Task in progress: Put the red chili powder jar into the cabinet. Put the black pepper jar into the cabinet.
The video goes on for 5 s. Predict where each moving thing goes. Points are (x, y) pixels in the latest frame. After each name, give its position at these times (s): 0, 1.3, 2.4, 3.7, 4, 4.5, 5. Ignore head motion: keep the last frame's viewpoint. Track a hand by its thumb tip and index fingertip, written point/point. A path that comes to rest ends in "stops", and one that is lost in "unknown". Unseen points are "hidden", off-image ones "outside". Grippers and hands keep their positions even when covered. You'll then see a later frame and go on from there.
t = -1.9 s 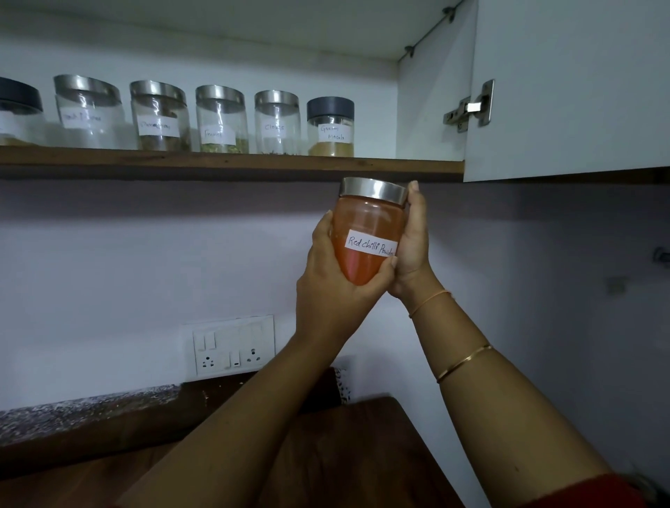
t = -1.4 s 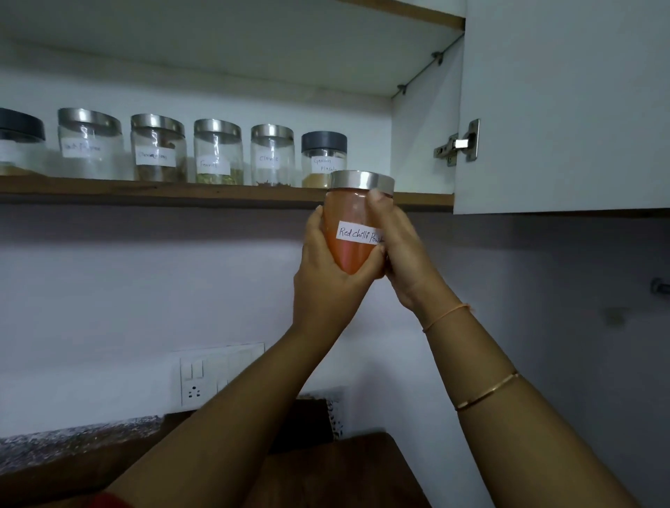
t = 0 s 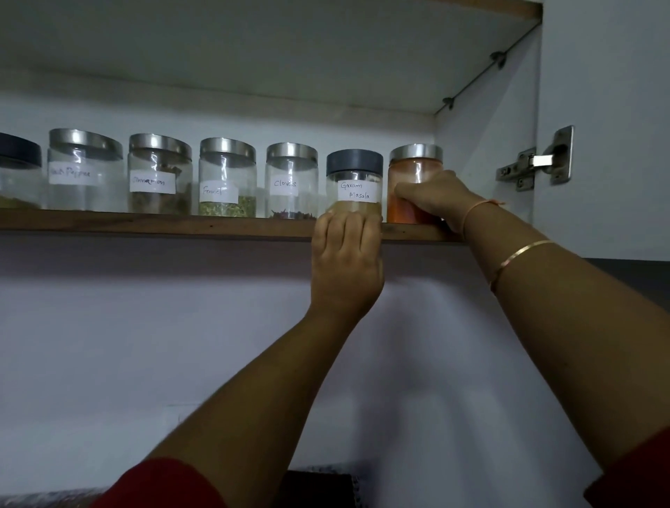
black pepper jar with grey lid: hidden hidden outside (155, 460) (172, 423) (219, 386) (241, 368)
left hand: (369, 237)/(368, 220) (293, 388)/(293, 330) outside (80, 475)/(130, 459) (115, 429)/(159, 414) (179, 395)/(235, 376) (198, 377)/(250, 358)
right hand: (391, 180)/(426, 177) (275, 321)/(313, 278) outside (129, 410)/(194, 372) (144, 348)/(178, 385) (236, 302)/(227, 314) (275, 288)/(264, 297)

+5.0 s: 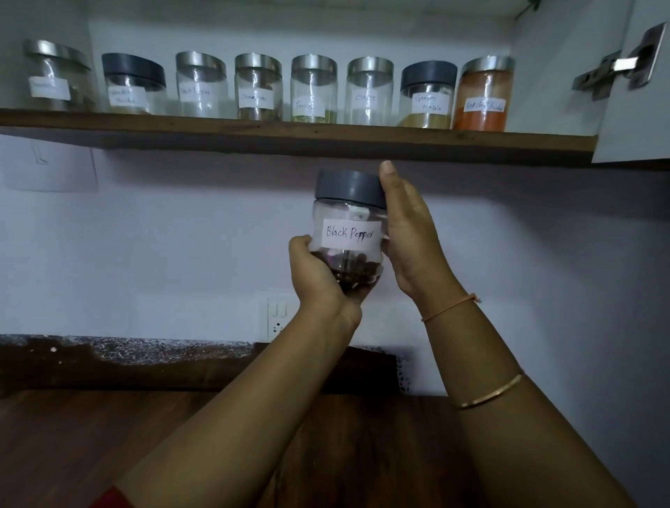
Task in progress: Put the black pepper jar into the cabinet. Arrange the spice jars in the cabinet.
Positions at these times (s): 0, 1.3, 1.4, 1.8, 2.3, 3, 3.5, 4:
black pepper jar with grey lid: (349, 229) (558, 88) (554, 90) (539, 98) (531, 103) (530, 100) (530, 100) hidden
left hand: (320, 234)/(351, 227) (466, 143)/(463, 132) (464, 144)/(462, 131) (463, 142)/(460, 125) (463, 141)/(459, 126) (460, 154)/(462, 126) (285, 148)/(298, 113) (84, 68)/(77, 76)
right hand: (380, 169)/(369, 177) (518, 97)/(616, 48) (517, 100)/(613, 50) (505, 104)/(592, 52) (500, 109)/(581, 64) (490, 107)/(545, 57) (250, 70)/(268, 1) (109, 53)/(122, 15)

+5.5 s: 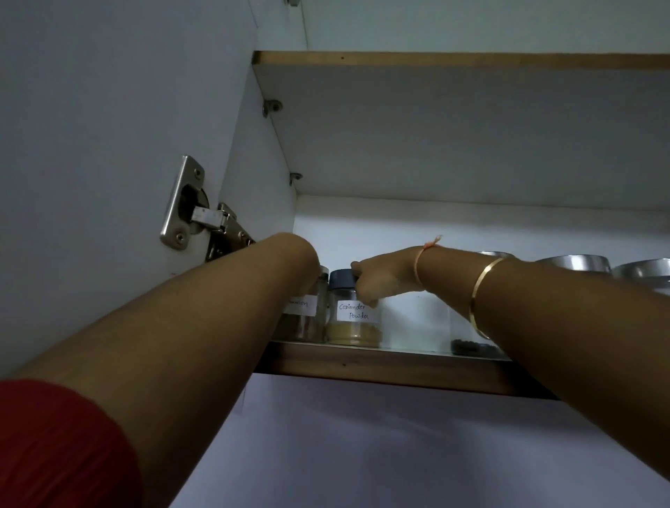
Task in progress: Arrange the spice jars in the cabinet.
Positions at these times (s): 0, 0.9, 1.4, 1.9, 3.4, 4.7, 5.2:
brown spice jar with steel lid: (303, 306) hidden hidden hidden hidden (315, 280) (315, 280)
coriander powder jar with grey lid: (354, 308) (363, 319) stops
black pepper jar with steel lid: (478, 319) (478, 319) (482, 309) (429, 310) (412, 311) (409, 312) (408, 281)
cinnamon jar with steel lid: (574, 265) (574, 265) (576, 312) (541, 329) (476, 313) (472, 315) (497, 316)
left hand: (290, 288)/(305, 260) (492, 234)/(462, 220) (508, 271)/(489, 255) (455, 277)/(444, 264) (414, 277)/(419, 264) (403, 295)/(411, 268) (477, 283)/(472, 227)
right hand: (370, 302)/(359, 299) (504, 225)/(519, 244) (542, 269)/(541, 276) (479, 305)/(479, 302) (469, 310)/(472, 290) (477, 317)/(466, 281) (531, 265)/(512, 262)

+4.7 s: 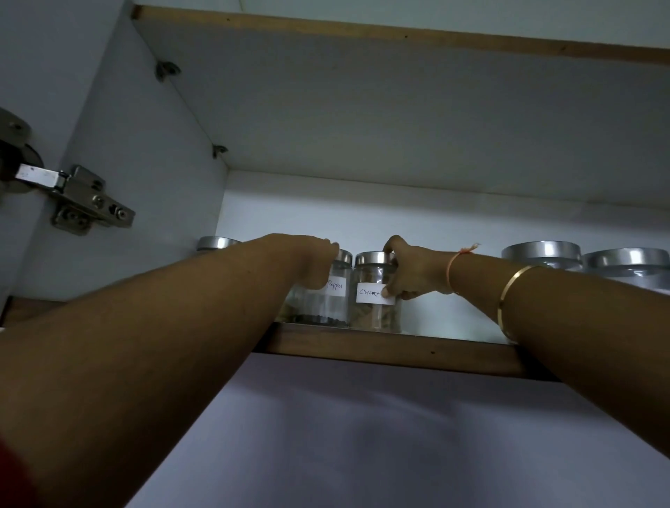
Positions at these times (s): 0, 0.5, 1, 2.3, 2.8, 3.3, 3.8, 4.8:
red chili powder jar: hidden outside outside outside outside outside outside (656, 315)
black pepper jar with steel lid: (325, 289) (339, 271) stops
cinnamon jar with steel lid: (375, 292) (394, 289) stops
fennel jar with steel lid: (542, 258) (542, 258) (539, 298) (431, 301) (436, 298) stops
cloves jar with steel lid: (628, 267) (628, 267) (628, 307) (487, 303) (509, 313) stops
garam masala jar with grey lid: hidden outside outside outside outside outside outside (603, 312)
left hand: (313, 272)/(329, 246) (378, 261)/(381, 207) (591, 246)/(550, 221) (425, 269)/(447, 252) (452, 279)/(467, 226) outside outside (581, 291)/(576, 280)
right hand: (383, 294)/(381, 260) (427, 245)/(417, 243) (607, 243)/(602, 254) (494, 288)/(482, 274) (512, 261)/(501, 235) outside outside (648, 292)/(627, 275)

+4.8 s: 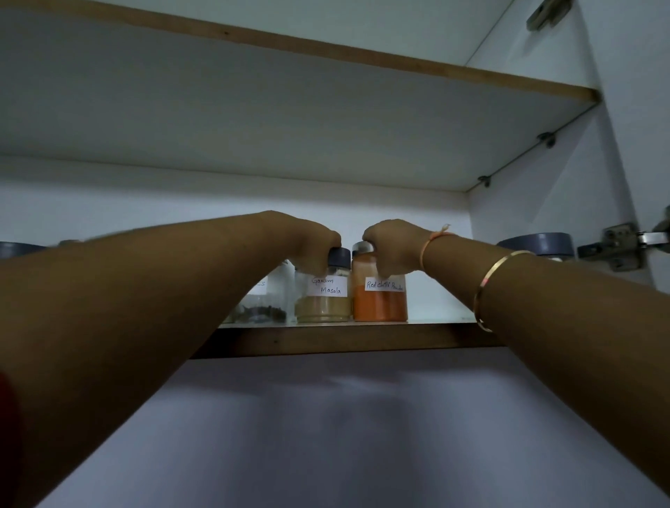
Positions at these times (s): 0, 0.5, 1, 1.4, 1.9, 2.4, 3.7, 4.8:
red chili powder jar: (379, 284) (364, 287) (367, 282) stops
black pepper jar with grey lid: (539, 257) (539, 257) (539, 257) (539, 257) (554, 282) (536, 278) (420, 281) (415, 285)
left hand: (325, 268)/(332, 258) (309, 270)/(315, 267) (328, 291)/(349, 229) (480, 281)/(453, 296) (429, 338)/(435, 325) (461, 309)/(450, 330) (475, 302)/(458, 328) outside/(654, 255)
right hand: (378, 264)/(372, 250) (368, 273)/(360, 268) (370, 259)/(372, 224) (478, 232)/(491, 238) (517, 243)/(506, 236) (526, 256)/(512, 243) (412, 252)/(404, 243) outside/(668, 166)

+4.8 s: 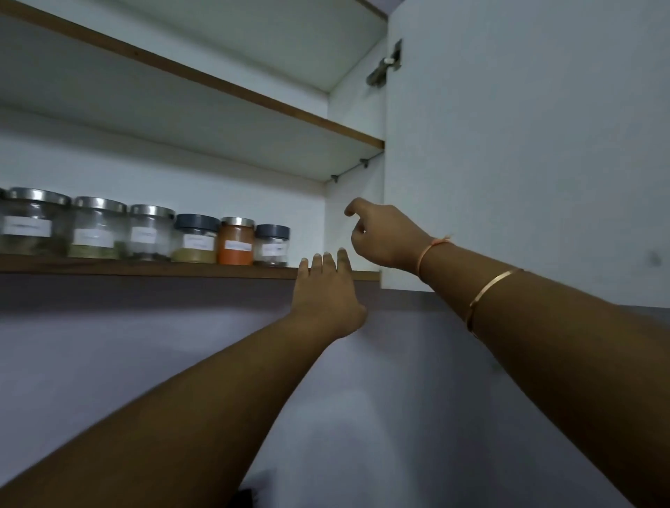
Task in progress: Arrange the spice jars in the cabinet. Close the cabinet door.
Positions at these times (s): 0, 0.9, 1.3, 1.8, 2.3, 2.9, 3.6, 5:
wooden cabinet door with white inside: (529, 147) (578, 96) (589, 95) (587, 45) outside (282, 101) (281, 136) (248, 15)
left hand: (362, 298)/(340, 241) outside outside outside/(644, 176) (373, 278)/(346, 230) (153, 273)/(149, 255) (141, 278)/(123, 254) outside
right hand: (356, 228)/(345, 207) outside outside (665, 166)/outside (308, 176)/(366, 133) (123, 214)/(215, 162) (114, 234)/(170, 184) outside/(26, 135)

